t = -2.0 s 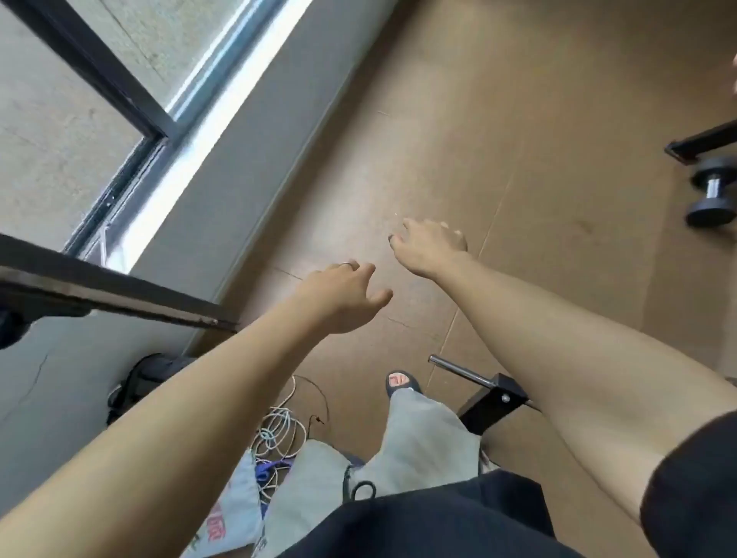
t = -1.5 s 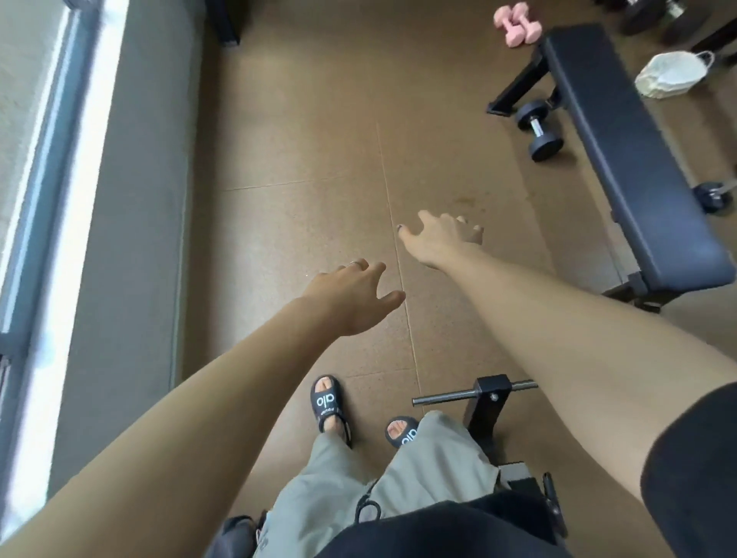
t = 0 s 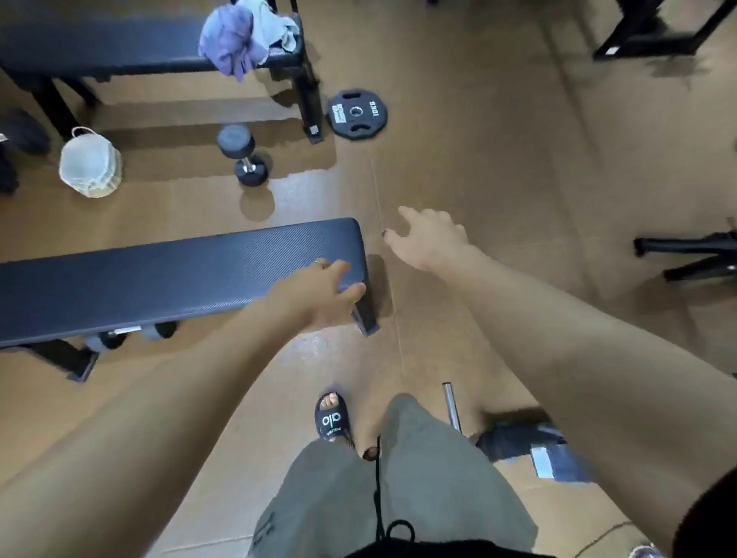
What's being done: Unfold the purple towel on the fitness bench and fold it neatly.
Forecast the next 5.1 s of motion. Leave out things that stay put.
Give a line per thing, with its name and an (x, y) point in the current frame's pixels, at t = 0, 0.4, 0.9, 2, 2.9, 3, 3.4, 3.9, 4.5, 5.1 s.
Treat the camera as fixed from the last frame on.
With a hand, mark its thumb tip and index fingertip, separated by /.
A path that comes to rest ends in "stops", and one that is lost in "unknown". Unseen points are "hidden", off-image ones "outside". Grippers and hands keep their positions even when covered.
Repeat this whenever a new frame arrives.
purple towel with lettering: (228, 39) (228, 39) (228, 39) (228, 39) (224, 40) (229, 44) (204, 24) (183, 21) (178, 18) (135, 23)
left hand: (361, 286)/(346, 272) (399, 125)/(383, 120) outside/(355, 8) outside (179, 12)/(175, 20) (192, 24)/(188, 32) (175, 26)/(176, 27) (136, 20)/(137, 26) (122, 17)/(124, 19) (74, 28)/(55, 35)
right hand: (387, 229)/(403, 210) (404, 101)/(414, 95) outside outside (205, 21)/(206, 22) (207, 26)/(210, 28) (173, 18)/(167, 17) (156, 15)/(157, 14) (155, 8)/(159, 10) (95, 3)/(98, 0)

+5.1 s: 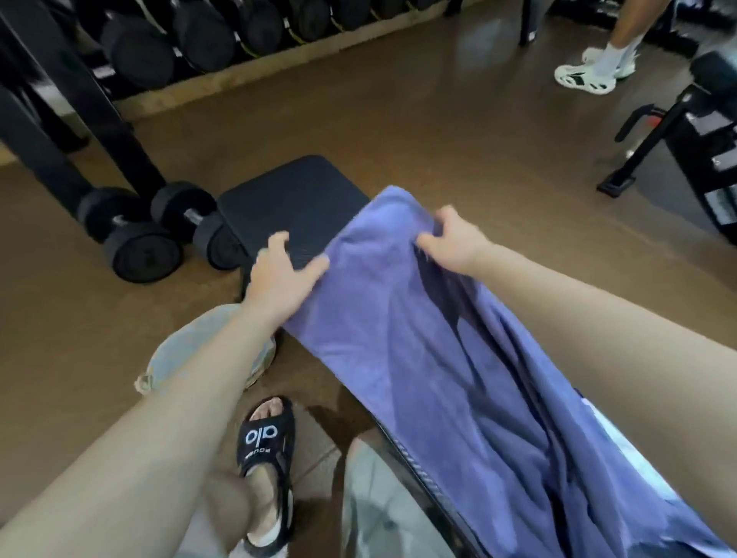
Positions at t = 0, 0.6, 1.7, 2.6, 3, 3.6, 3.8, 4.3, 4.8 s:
purple towel with lettering: (449, 357) (421, 352) (364, 294) (353, 284) (344, 274) (357, 285) (350, 273) (362, 288) (365, 289)
left hand: (325, 260)/(288, 240) (301, 259)/(294, 257) (258, 249)/(251, 268) (236, 231)/(244, 235) (216, 224)/(216, 224) (250, 243)/(229, 253) (319, 271)/(296, 252) (444, 407)/(397, 377) (392, 420)/(368, 348)
right hand: (420, 238)/(436, 229) (414, 231)/(406, 233) (414, 237)/(410, 217) (327, 178)/(330, 166) (322, 171)/(328, 161) (361, 208)/(372, 197) (424, 249)/(433, 243) (474, 311)/(475, 318) (510, 287)/(518, 275)

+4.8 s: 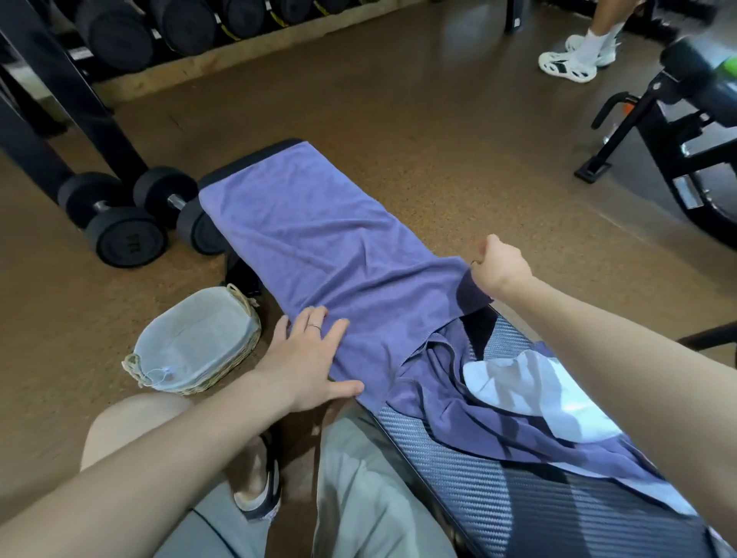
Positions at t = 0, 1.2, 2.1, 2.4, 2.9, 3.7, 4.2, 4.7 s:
purple towel with lettering: (340, 265) (353, 278) (345, 286) (345, 286) (341, 286) (333, 280) (332, 274) (339, 271)
bundle of purple and white cloths: (530, 414) (527, 431) (527, 487) (532, 499) stops
left hand: (363, 383)/(343, 320) (423, 420)/(397, 400) (514, 486)/(551, 441) (522, 491)/(575, 461) (349, 367)/(318, 341) (343, 375)/(313, 344) (406, 394)/(399, 323) (405, 411)/(403, 326)
right hand: (477, 263)/(486, 252) (459, 405)/(476, 381) (583, 429)/(607, 401) (602, 508)/(611, 493) (473, 303)/(489, 298) (452, 302)/(456, 281) (422, 305)/(435, 273) (443, 300)/(458, 269)

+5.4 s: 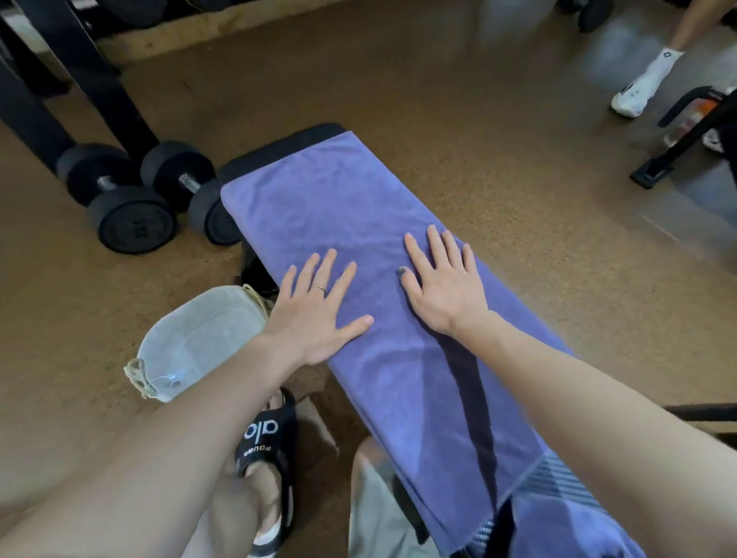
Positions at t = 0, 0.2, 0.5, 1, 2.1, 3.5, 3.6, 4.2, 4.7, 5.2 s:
purple towel with lettering: (380, 311) (378, 299) (378, 285) (376, 270) (382, 285) (413, 335) (412, 339) (354, 262) (329, 218) (326, 221)
left hand: (372, 316)/(352, 261) (362, 265)/(340, 221) (310, 209)/(291, 179) (264, 188)/(244, 165) (451, 393)/(446, 325) (435, 542)/(430, 522) (432, 534)/(425, 521) (238, 246)/(231, 255) (201, 173)/(208, 186) (262, 222)/(270, 237)
right hand: (405, 270)/(412, 237) (397, 244)/(403, 213) (369, 194)/(374, 182) (327, 154)/(334, 133) (457, 279)/(458, 250) (583, 367)/(583, 373) (586, 364)/(581, 369) (457, 166)/(445, 154) (362, 116)/(362, 117) (374, 155)/(388, 177)

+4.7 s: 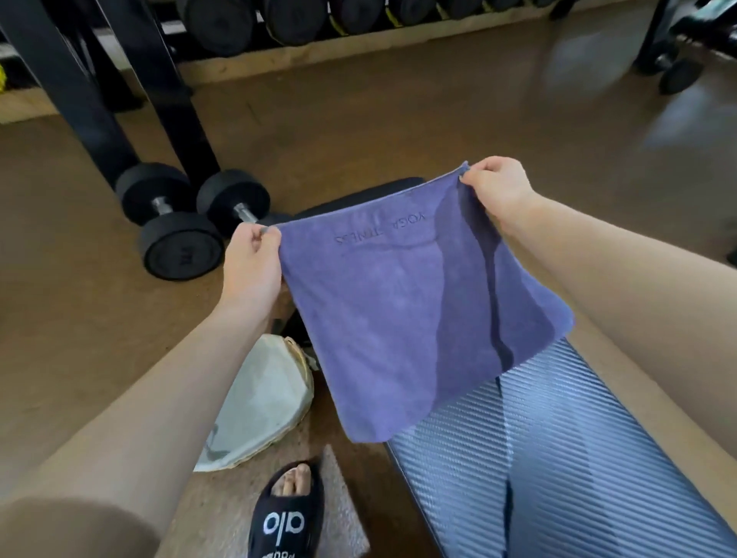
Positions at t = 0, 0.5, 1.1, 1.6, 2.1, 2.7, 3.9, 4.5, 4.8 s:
purple towel with lettering: (415, 299) (411, 303) (448, 354) (524, 475) (502, 467) (513, 467) (502, 460) (506, 459) (510, 462)
left hand: (273, 229)/(278, 244) (334, 294)/(336, 306) (402, 473)/(402, 455) outside (365, 384)/(355, 361) (337, 373)/(345, 366) (348, 358)/(343, 361) (352, 359)/(349, 364) (357, 361)/(353, 368)
right hand: (463, 179)/(466, 182) (471, 224)/(482, 250) (595, 363)/(604, 372) (693, 480)/(692, 476) (558, 316)/(555, 301) (561, 295)/(557, 298) (539, 290)/(535, 294) (539, 300)/(548, 295) (535, 297)/(544, 295)

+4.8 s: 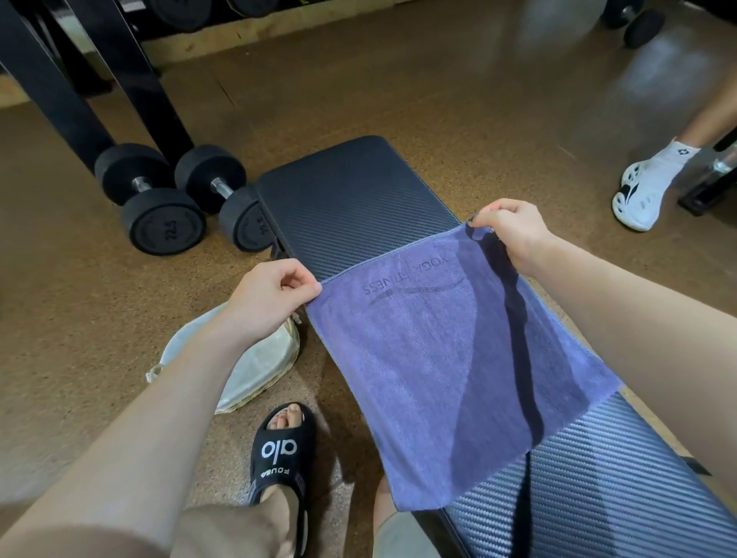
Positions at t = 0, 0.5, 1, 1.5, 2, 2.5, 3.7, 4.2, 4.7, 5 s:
purple towel with lettering: (449, 359) (430, 341) (417, 275) (388, 241) (538, 74) (457, 355) (458, 372) (485, 401) (472, 398) (470, 399)
left hand: (319, 287)/(316, 293) (302, 264)/(290, 270) (244, 181)/(251, 174) (209, 130)/(220, 129) (305, 63)/(314, 60) (297, 367)/(302, 364) (416, 462)/(392, 428) (504, 426)/(490, 355) (520, 470)/(482, 365) (524, 472)/(482, 363)
right hand: (473, 229)/(477, 225) (493, 204)/(492, 189) (615, 120)/(579, 128) (572, 127)/(573, 123) outside (526, 536)/(526, 538) (625, 372)/(625, 372) (613, 403)/(608, 363) (495, 310)/(484, 278) (479, 270)/(478, 238)

